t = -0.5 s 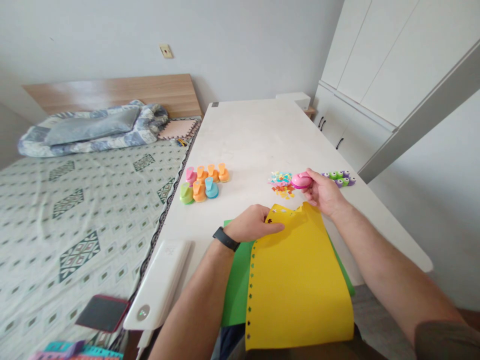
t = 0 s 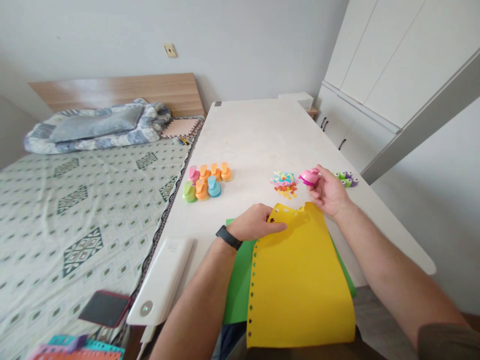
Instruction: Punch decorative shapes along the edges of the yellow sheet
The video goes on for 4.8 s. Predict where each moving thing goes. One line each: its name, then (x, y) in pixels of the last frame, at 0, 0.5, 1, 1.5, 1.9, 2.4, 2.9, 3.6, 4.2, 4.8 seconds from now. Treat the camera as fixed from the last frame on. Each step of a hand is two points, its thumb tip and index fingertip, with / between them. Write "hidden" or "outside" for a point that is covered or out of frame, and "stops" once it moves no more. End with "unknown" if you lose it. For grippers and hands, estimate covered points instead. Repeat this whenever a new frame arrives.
yellow paper sheet: (299, 276) (297, 277) (296, 278) (295, 283) (294, 285) (295, 285) (295, 287) (296, 276) (302, 268) (304, 267)
pink lever craft punch: (309, 178) (307, 179) (306, 178) (267, 174) (229, 189) (226, 188) stops
right hand: (317, 168)/(312, 174) (313, 169)/(308, 175) (314, 167)/(306, 173) (267, 169)/(271, 171) (219, 185)/(227, 188) (220, 186)/(227, 186) (222, 194)/(227, 189) (287, 160)/(287, 161) (323, 173)/(325, 169) (316, 177)/(317, 176)

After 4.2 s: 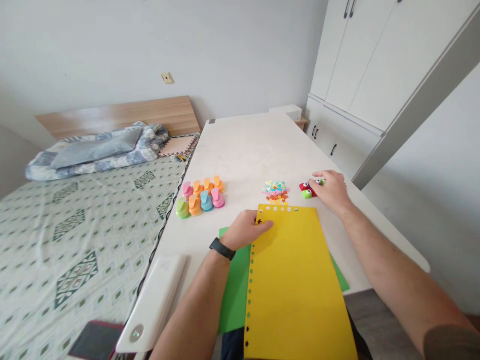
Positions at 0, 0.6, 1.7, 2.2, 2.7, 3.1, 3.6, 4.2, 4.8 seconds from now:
yellow paper sheet: (294, 278) (296, 276) (287, 257) stops
left hand: (273, 225)/(270, 229) (275, 223)/(273, 225) (268, 210)/(267, 205) stops
right hand: (311, 180)/(313, 176) (305, 184)/(306, 183) (300, 191)/(299, 179) (300, 195)/(296, 184) (300, 195)/(296, 184) (300, 195)/(296, 184) stops

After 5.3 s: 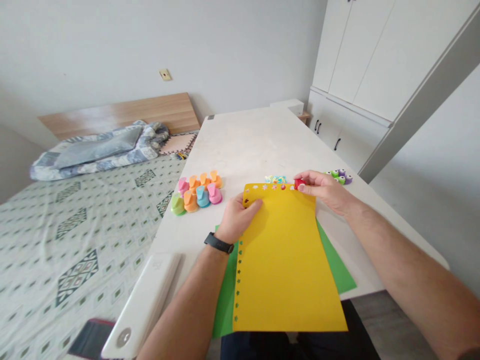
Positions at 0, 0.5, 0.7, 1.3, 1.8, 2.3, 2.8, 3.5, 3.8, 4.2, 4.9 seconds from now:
yellow paper sheet: (283, 255) (282, 254) (284, 255) (285, 259) (285, 259) (284, 259) (282, 258) (281, 266) (281, 269) (285, 276) (285, 280)
small red craft punch: (300, 184) (300, 185) (301, 185) (301, 186) (301, 186) (300, 187) (300, 188) (295, 192) (295, 194) (293, 195) (292, 197)
left hand: (264, 201)/(265, 196) (264, 201)/(265, 197) (265, 202)/(266, 198) (266, 206)/(267, 195) (269, 208)/(270, 197) (267, 205)/(268, 196) (257, 195)/(253, 187) (284, 197)/(285, 191) (285, 196)/(285, 199) (284, 197)/(283, 201) (300, 205)/(290, 192)
right hand: (299, 188)/(295, 181) (298, 190)/(296, 182) (297, 191)/(297, 182) (296, 192)/(296, 183) (296, 193)/(296, 183) (296, 193)/(296, 183) (296, 195)/(295, 184) (293, 201)/(288, 188) (291, 202)/(287, 189) (291, 204)/(286, 192) (291, 205)/(284, 193)

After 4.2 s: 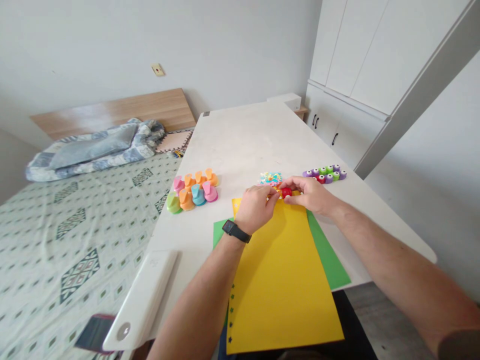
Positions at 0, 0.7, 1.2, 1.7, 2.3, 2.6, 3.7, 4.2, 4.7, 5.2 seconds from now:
yellow paper sheet: (277, 270) (277, 274) (278, 273) (278, 275) (278, 276) (278, 277) (280, 278) (280, 279) (280, 279) (286, 278)
left hand: (278, 194)/(277, 198) (293, 202)/(283, 189) (292, 204)/(285, 193) (291, 204)/(283, 197) (291, 207)/(284, 196) (291, 207)/(284, 196) (291, 209)/(286, 195) (291, 210)/(285, 195) (290, 214)/(281, 189) (275, 203)/(276, 202)

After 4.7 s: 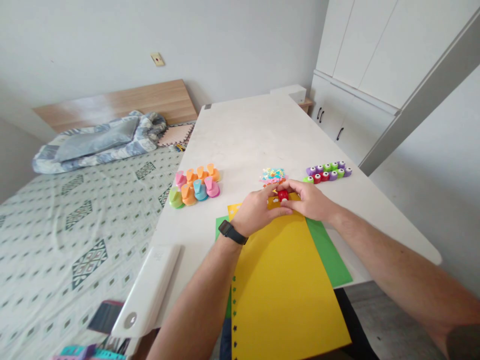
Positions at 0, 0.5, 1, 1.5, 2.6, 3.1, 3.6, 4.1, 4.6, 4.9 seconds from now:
left hand: (292, 212)/(284, 186) (277, 200)/(278, 199) (276, 200)/(277, 204) (275, 200)/(275, 205) (275, 200)/(276, 205) (281, 200)/(279, 201) (291, 211)/(285, 195) (289, 210)/(286, 198) (290, 210)/(287, 192) (289, 210)/(284, 189)

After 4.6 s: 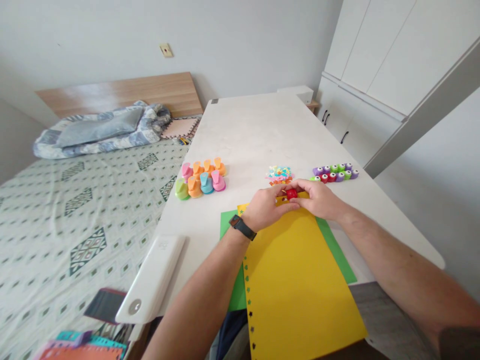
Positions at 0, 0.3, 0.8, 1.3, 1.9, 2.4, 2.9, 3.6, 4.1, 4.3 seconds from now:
left hand: (299, 206)/(296, 189) (298, 207)/(293, 186) (285, 196)/(286, 197) stops
right hand: (292, 202)/(284, 192) (291, 198)/(284, 189) (292, 188)/(287, 190) (291, 189)/(286, 189) (291, 190)/(285, 189) (291, 190)/(285, 189) (291, 189)/(286, 190) (291, 188)/(286, 190) (290, 193)/(282, 189) (291, 193)/(284, 189)

